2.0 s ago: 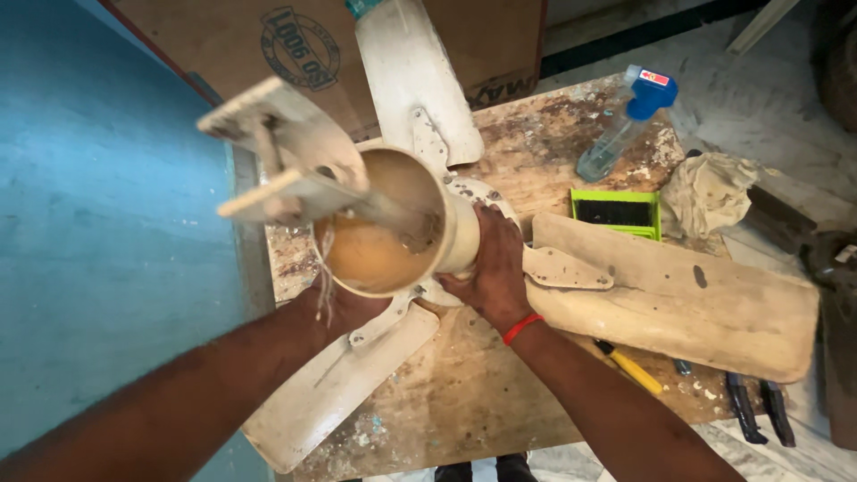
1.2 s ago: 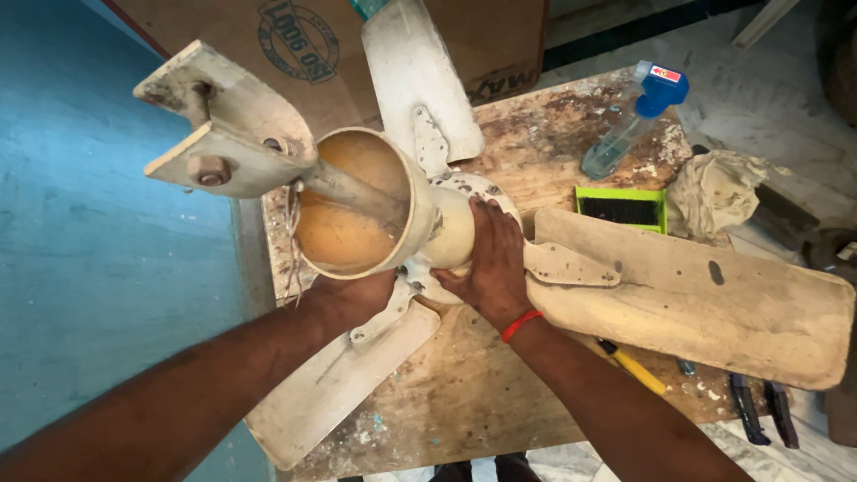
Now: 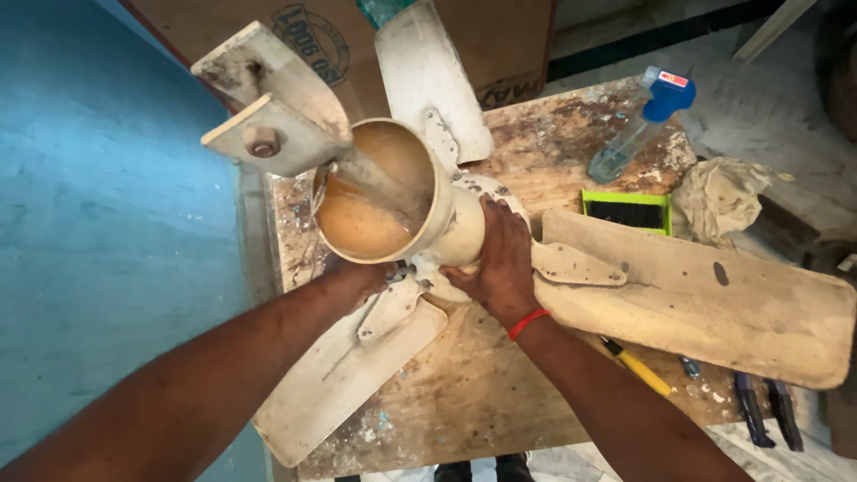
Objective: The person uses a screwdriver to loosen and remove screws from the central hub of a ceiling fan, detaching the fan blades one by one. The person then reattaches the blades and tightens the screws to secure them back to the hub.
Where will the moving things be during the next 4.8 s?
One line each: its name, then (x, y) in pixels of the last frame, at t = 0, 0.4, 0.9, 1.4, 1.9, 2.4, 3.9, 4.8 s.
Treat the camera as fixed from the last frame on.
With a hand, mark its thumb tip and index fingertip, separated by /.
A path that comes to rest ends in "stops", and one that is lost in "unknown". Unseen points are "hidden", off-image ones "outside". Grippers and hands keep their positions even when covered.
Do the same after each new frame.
left hand: (394, 267)/(395, 265) (404, 269)/(402, 264) (403, 275)/(403, 269) (416, 275)/(406, 272) (415, 268)/(403, 268) (422, 254)/(425, 247) (401, 273)/(397, 262) (394, 268)/(396, 264)
right hand: (444, 271)/(484, 197) (446, 269)/(485, 199) (445, 270)/(489, 198) (448, 272)/(492, 198) (450, 273)/(490, 200) (453, 273)/(491, 201) (456, 307)/(452, 274) (451, 311)/(420, 280)

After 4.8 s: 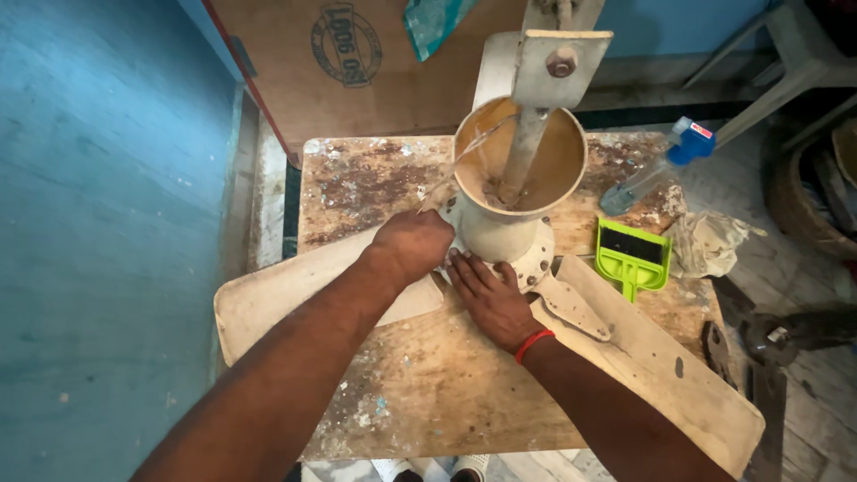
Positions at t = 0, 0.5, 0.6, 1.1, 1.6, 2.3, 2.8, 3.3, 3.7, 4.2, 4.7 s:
left hand: (435, 245)/(435, 243) (441, 245)/(437, 242) (441, 242)/(438, 240) (427, 248)/(429, 248) (424, 254)/(425, 254) (424, 268)/(427, 257) (423, 262)/(433, 252) (427, 256)/(431, 251) (430, 261)/(436, 254) (434, 241)/(435, 241) (439, 257)/(432, 233)
right hand: (474, 297)/(452, 262) (476, 296)/(452, 265) (477, 295)/(453, 265) (476, 298)/(455, 268) (409, 326)/(438, 284) (402, 322)/(419, 283) stops

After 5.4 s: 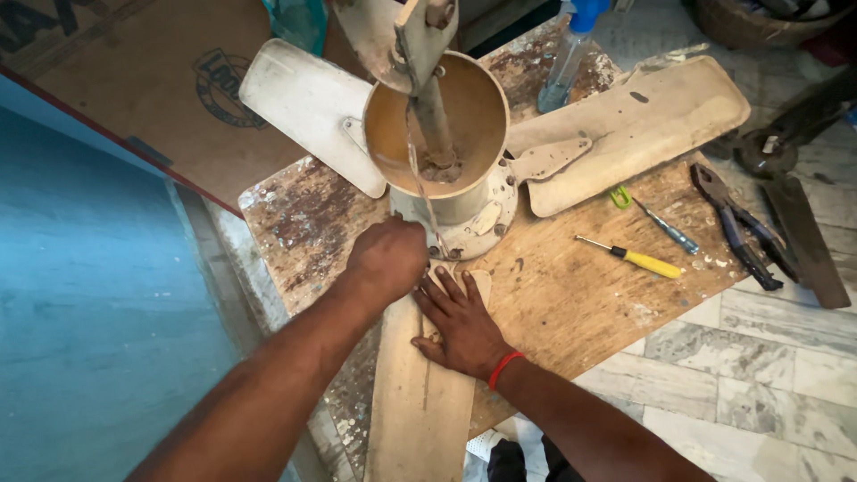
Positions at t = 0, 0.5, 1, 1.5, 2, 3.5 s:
left hand: (409, 254)/(407, 252) (408, 263)/(410, 262) (404, 269)/(405, 266) (402, 271)/(403, 268) (395, 259)/(403, 242) (411, 255)/(415, 242)

